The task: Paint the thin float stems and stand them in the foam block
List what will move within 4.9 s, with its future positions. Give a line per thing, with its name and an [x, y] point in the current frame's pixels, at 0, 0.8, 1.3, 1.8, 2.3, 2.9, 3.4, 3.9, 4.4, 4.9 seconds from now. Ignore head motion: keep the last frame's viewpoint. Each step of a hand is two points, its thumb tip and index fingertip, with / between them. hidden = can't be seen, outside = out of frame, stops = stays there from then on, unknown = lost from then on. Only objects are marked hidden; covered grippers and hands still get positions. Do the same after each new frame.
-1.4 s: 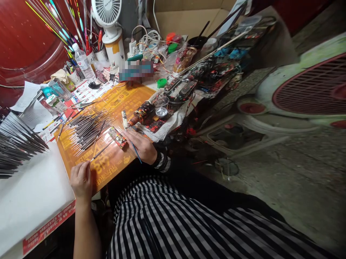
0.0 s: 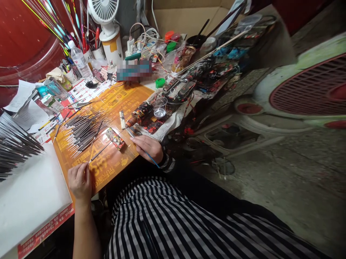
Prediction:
blue-handled paintbrush: [144, 150] [187, 105] [180, 106] [199, 106] [209, 105] [135, 164] [132, 165] stops
right hand: [137, 147]/[129, 140] [170, 106]/[164, 110] [167, 108]/[161, 112] [178, 106]/[171, 109] [184, 105]/[178, 108] [128, 160]/[119, 156] [125, 159]/[117, 156] stops

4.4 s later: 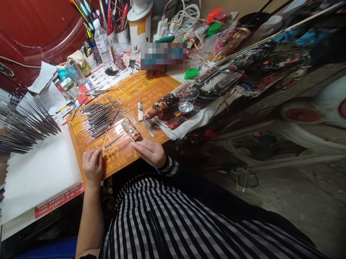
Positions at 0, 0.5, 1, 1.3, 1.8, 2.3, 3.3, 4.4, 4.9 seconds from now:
blue-handled paintbrush: [145, 155] [145, 156] [139, 165] [126, 172] [125, 171] [125, 171] [124, 172] [129, 180] [127, 176]
thin dark float stem: [114, 141] [114, 141] [115, 141] [115, 143] [114, 144] [115, 145] [114, 145] [39, 124] hidden
left hand: [101, 154]/[102, 149] [101, 154]/[102, 149] [101, 154]/[103, 150] [102, 155]/[104, 152] [103, 155]/[104, 153] [103, 156]/[105, 152] [103, 156]/[105, 153] [56, 143]/[57, 143] [57, 142]/[58, 141]
right hand: [138, 150]/[130, 145] [137, 150]/[130, 144] [131, 159]/[124, 154] [121, 168]/[112, 164] [121, 167]/[111, 163] [120, 168]/[111, 164] [120, 167]/[111, 164] [122, 172]/[112, 172] [121, 171]/[112, 169]

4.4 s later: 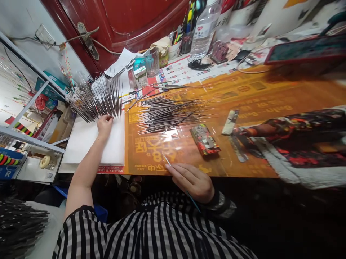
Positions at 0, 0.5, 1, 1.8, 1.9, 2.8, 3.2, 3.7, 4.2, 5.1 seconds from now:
blue-handled paintbrush: [183, 186] [182, 180] [192, 180] [277, 182] [279, 179] [240, 152] [276, 168] [265, 165] [264, 173] [223, 170]
thin dark float stem: hidden hidden hidden [161, 124] [163, 125] [173, 136] [175, 135] [174, 136] [178, 135] [176, 138]
left hand: [112, 118]/[113, 119] [113, 118]/[113, 118] [142, 133]/[144, 132] [146, 132]/[146, 132] [147, 134]/[148, 134] [155, 142]/[157, 139] [156, 141]/[158, 138] stops
right hand: [174, 174]/[166, 168] [174, 172]/[166, 164] [181, 170]/[178, 160] [248, 164]/[256, 149] [250, 162]/[260, 148] [234, 142]/[236, 123] [254, 157]/[259, 141] [249, 157]/[246, 141] [241, 161]/[247, 147] [212, 159]/[212, 148]

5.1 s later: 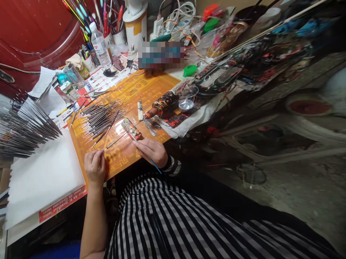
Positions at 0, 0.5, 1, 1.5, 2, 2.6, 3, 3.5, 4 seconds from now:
blue-handled paintbrush: [146, 155] [147, 155] [147, 155] [148, 158] [129, 173] stops
right hand: [140, 149]/[133, 143] [139, 150]/[132, 144] [139, 150]/[132, 144] [138, 153]/[132, 147] [123, 168]/[114, 165] stops

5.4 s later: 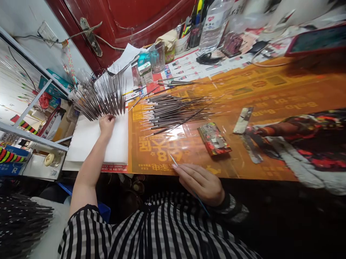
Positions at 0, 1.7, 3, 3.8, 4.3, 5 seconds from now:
blue-handled paintbrush: [190, 187] [202, 185] [248, 153] [281, 168] [280, 167] [235, 172]
thin dark float stem: [167, 129] [167, 129] [181, 133] stops
right hand: [179, 174]/[172, 167] [187, 173]/[183, 164] [241, 143]/[244, 123] [264, 157]/[258, 142] [263, 157]/[256, 140] [220, 160]/[220, 148]

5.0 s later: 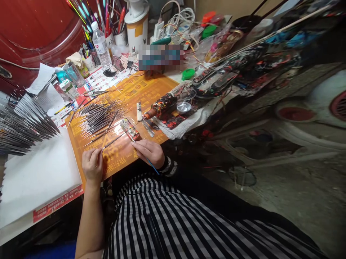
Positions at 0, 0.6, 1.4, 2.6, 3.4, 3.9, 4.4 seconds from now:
blue-handled paintbrush: [144, 155] [144, 155] [144, 156] [125, 173] stops
right hand: [138, 150]/[131, 144] [138, 150]/[131, 143] [137, 150]/[131, 144] [121, 167]/[111, 163] stops

